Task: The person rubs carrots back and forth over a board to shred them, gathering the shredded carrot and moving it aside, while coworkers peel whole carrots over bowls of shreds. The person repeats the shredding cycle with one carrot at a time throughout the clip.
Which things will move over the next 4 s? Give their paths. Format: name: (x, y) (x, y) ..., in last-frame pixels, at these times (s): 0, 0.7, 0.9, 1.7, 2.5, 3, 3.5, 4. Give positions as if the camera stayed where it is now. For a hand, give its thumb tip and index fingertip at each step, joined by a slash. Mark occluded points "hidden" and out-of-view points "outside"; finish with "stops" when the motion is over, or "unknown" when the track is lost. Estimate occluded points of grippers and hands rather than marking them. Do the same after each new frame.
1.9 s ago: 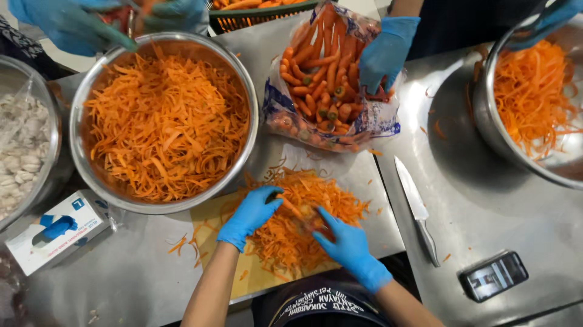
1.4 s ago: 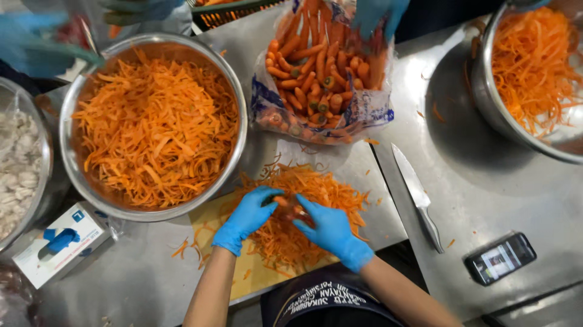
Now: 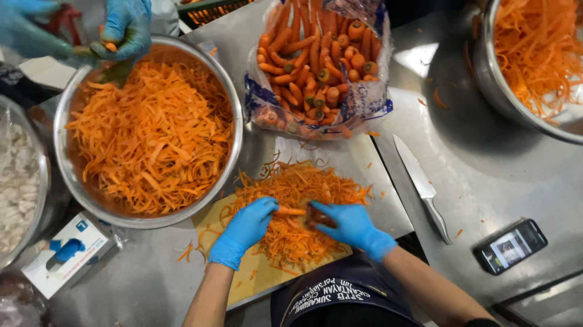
metal hand peeler: (316, 216) (318, 214) (292, 219) (332, 207) (284, 208) (293, 212) (305, 214) (287, 215)
slender carrot: (288, 212) (287, 217) (277, 217) (285, 190) (272, 204) (278, 204) (281, 209) (277, 214)
left hand: (273, 215)/(276, 208) (268, 224)/(274, 220) (265, 224)/(268, 222) (294, 192)/(298, 186) (270, 204)/(271, 195) (277, 207)/(275, 197) (269, 212)/(271, 202) (268, 217)/(272, 208)
right hand: (307, 227)/(303, 201) (314, 227)/(305, 200) (303, 229)/(296, 204) (332, 219)/(337, 191) (289, 219)/(285, 190) (298, 225)/(297, 197) stops

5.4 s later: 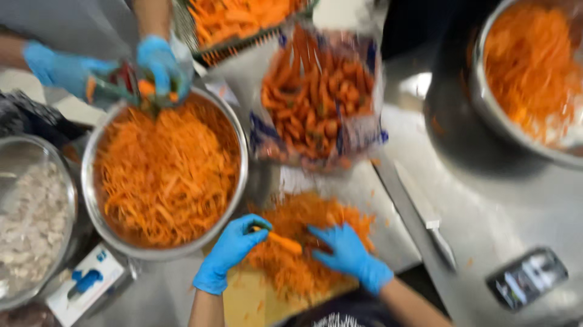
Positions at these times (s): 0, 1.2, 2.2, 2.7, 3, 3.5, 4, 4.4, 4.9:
metal hand peeler: (314, 243) (325, 235) (298, 237) (318, 238) (315, 238) (295, 237) (306, 242) (295, 236) (316, 240)
thick carrot: hidden (288, 151) (288, 226) (291, 231) (288, 232) (282, 230) (287, 235) (283, 232) (290, 236)
left hand: (266, 231)/(269, 226) (276, 155)/(272, 149) (287, 223)/(287, 217) (282, 228)/(283, 221) (280, 233)/(282, 222) (278, 228)/(275, 219) (278, 238)/(280, 227) (280, 233)/(279, 224) (279, 241)/(281, 230)
right hand: (312, 255)/(309, 228) (321, 245)/(322, 215) (304, 251)/(306, 222) (312, 252)/(311, 225) (309, 252)/(308, 225) (306, 249)/(305, 222) (308, 252)/(304, 227) (308, 251)/(306, 223) (315, 250)/(312, 222)

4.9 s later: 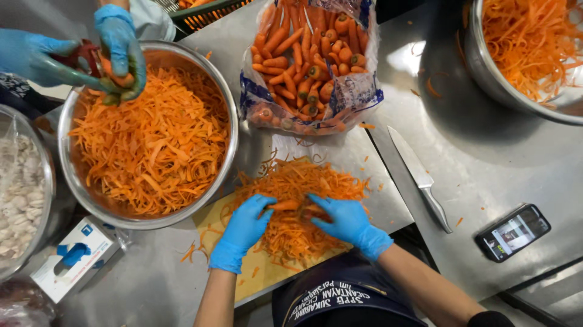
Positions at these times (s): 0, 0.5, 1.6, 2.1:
metal hand peeler: (309, 210) (314, 211) (289, 209) (307, 215)

